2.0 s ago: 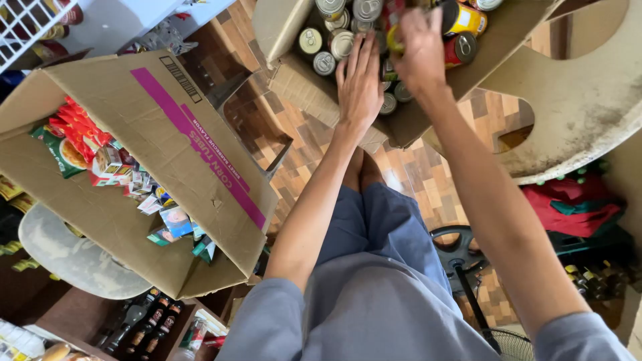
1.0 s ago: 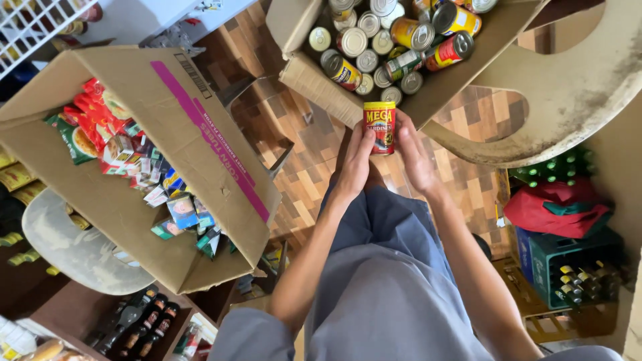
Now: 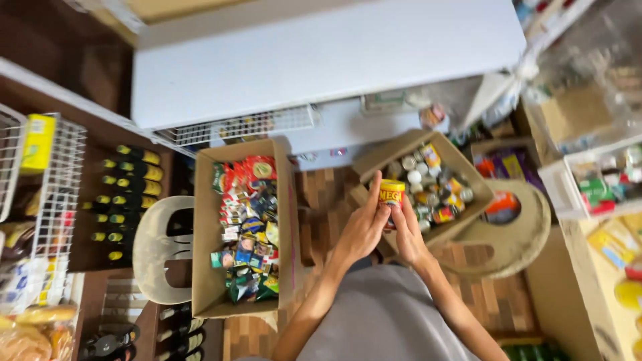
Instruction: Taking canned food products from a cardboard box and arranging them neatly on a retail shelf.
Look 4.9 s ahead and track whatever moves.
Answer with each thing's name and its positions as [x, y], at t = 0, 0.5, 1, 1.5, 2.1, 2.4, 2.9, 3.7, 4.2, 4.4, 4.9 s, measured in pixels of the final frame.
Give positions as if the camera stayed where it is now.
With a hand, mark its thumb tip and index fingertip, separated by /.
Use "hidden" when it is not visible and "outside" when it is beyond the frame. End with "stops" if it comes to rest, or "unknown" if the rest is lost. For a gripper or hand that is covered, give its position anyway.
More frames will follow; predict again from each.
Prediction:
red Mega sardines can with yellow top: [391, 202] [376, 106] outside outside outside outside outside outside outside outside outside
left hand: [386, 206]/[374, 174] [368, 120]/[359, 91] outside outside outside outside outside outside outside outside outside
right hand: [397, 206]/[393, 190] [380, 129]/[377, 104] outside outside outside outside outside outside outside outside outside

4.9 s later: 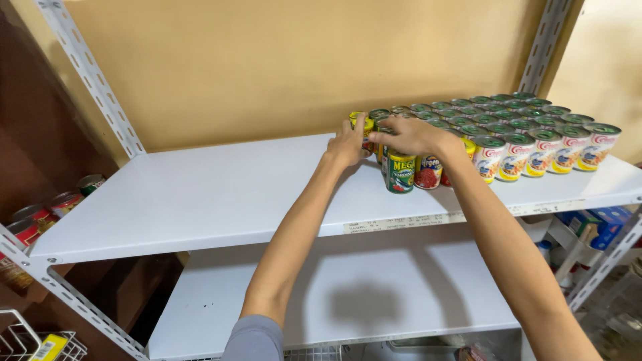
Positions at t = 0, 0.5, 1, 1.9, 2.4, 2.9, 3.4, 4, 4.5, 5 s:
red Mega sardines can with yellow top: [364, 137] [386, 116] stops
left hand: [370, 156]/[363, 113] [403, 175]/[374, 129] [406, 164]/[378, 129] outside outside outside outside outside outside outside
right hand: [371, 138]/[381, 127] [388, 158]/[390, 119] [391, 151]/[396, 109] outside/[463, 357] outside outside outside outside outside outside

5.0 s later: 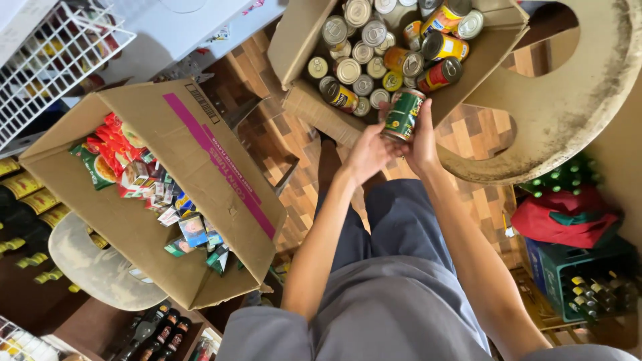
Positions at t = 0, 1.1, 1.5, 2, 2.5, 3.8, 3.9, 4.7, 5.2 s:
green Young's Town can: [402, 114] [323, 199] [279, 197] hidden hidden hidden hidden hidden hidden
left hand: [382, 122]/[401, 128] [319, 211]/[284, 165] [266, 235]/[239, 161] unknown
right hand: [431, 100]/[395, 97] [345, 184]/[345, 142] [316, 164]/[309, 107] unknown

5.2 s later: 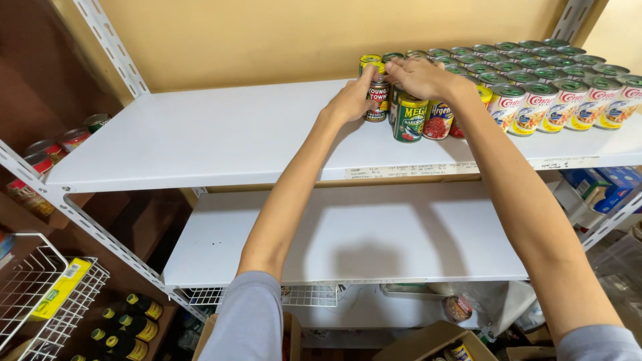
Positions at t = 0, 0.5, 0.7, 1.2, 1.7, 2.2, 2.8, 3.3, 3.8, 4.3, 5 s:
green Young's Town can: [376, 101] [377, 103] [378, 104] [378, 104] [376, 105] [376, 103] [379, 99] [378, 101] [396, 128] [396, 128] hidden
left hand: [376, 107]/[375, 77] [377, 110]/[368, 78] [378, 110]/[366, 83] [377, 120]/[365, 78] [376, 120]/[373, 79] [379, 121]/[369, 76] [379, 118]/[374, 73] [383, 118]/[362, 72] [393, 147]/[388, 135] outside outside
right hand: [389, 64]/[390, 62] [388, 72]/[384, 86] [389, 73]/[386, 85] [387, 77]/[391, 91] [387, 92]/[382, 89] [380, 99]/[387, 79] [397, 133]/[390, 87] [394, 130]/[390, 86] [401, 152]/[398, 130] outside outside

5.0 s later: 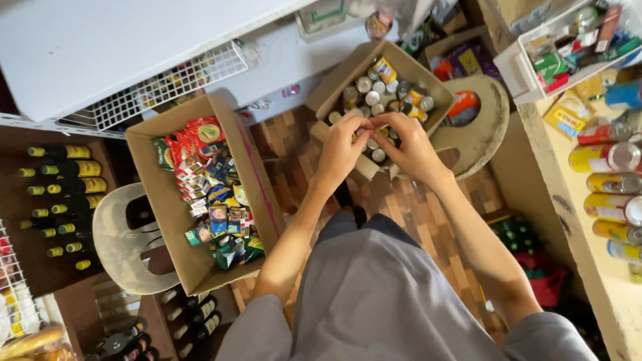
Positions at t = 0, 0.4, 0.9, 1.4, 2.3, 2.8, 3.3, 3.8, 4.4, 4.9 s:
red and yellow CDO can: [417, 116] [417, 116] [417, 116] [411, 124] [403, 132] [389, 120] [385, 134] [375, 164] [367, 224] [337, 157]
left hand: [370, 132]/[371, 125] [380, 162]/[378, 159] [385, 147]/[383, 147] [378, 127]/[373, 122] [399, 152]/[392, 145] [395, 134]/[381, 123] [381, 141]/[379, 141] [376, 174]/[367, 167] [363, 217]/[354, 200] [332, 154]/[320, 138]
right hand: [373, 136]/[374, 124] [383, 166]/[383, 156] [386, 155]/[383, 145] [387, 129]/[376, 119] [410, 154]/[413, 139] [398, 139]/[391, 125] [389, 148]/[382, 133] [385, 168]/[376, 155] [374, 202]/[363, 178] [355, 154]/[337, 114]

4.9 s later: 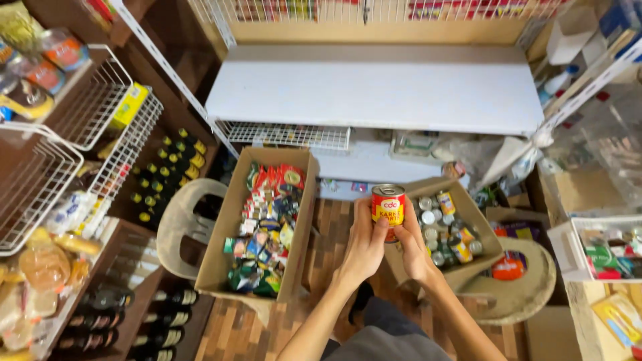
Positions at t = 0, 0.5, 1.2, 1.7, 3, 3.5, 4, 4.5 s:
red and yellow CDO can: [388, 210] [412, 86] outside outside outside stops
left hand: [382, 213]/[377, 199] [409, 95]/[402, 72] outside outside outside outside outside outside
right hand: [397, 227]/[398, 192] [422, 104]/[423, 70] outside outside outside stops

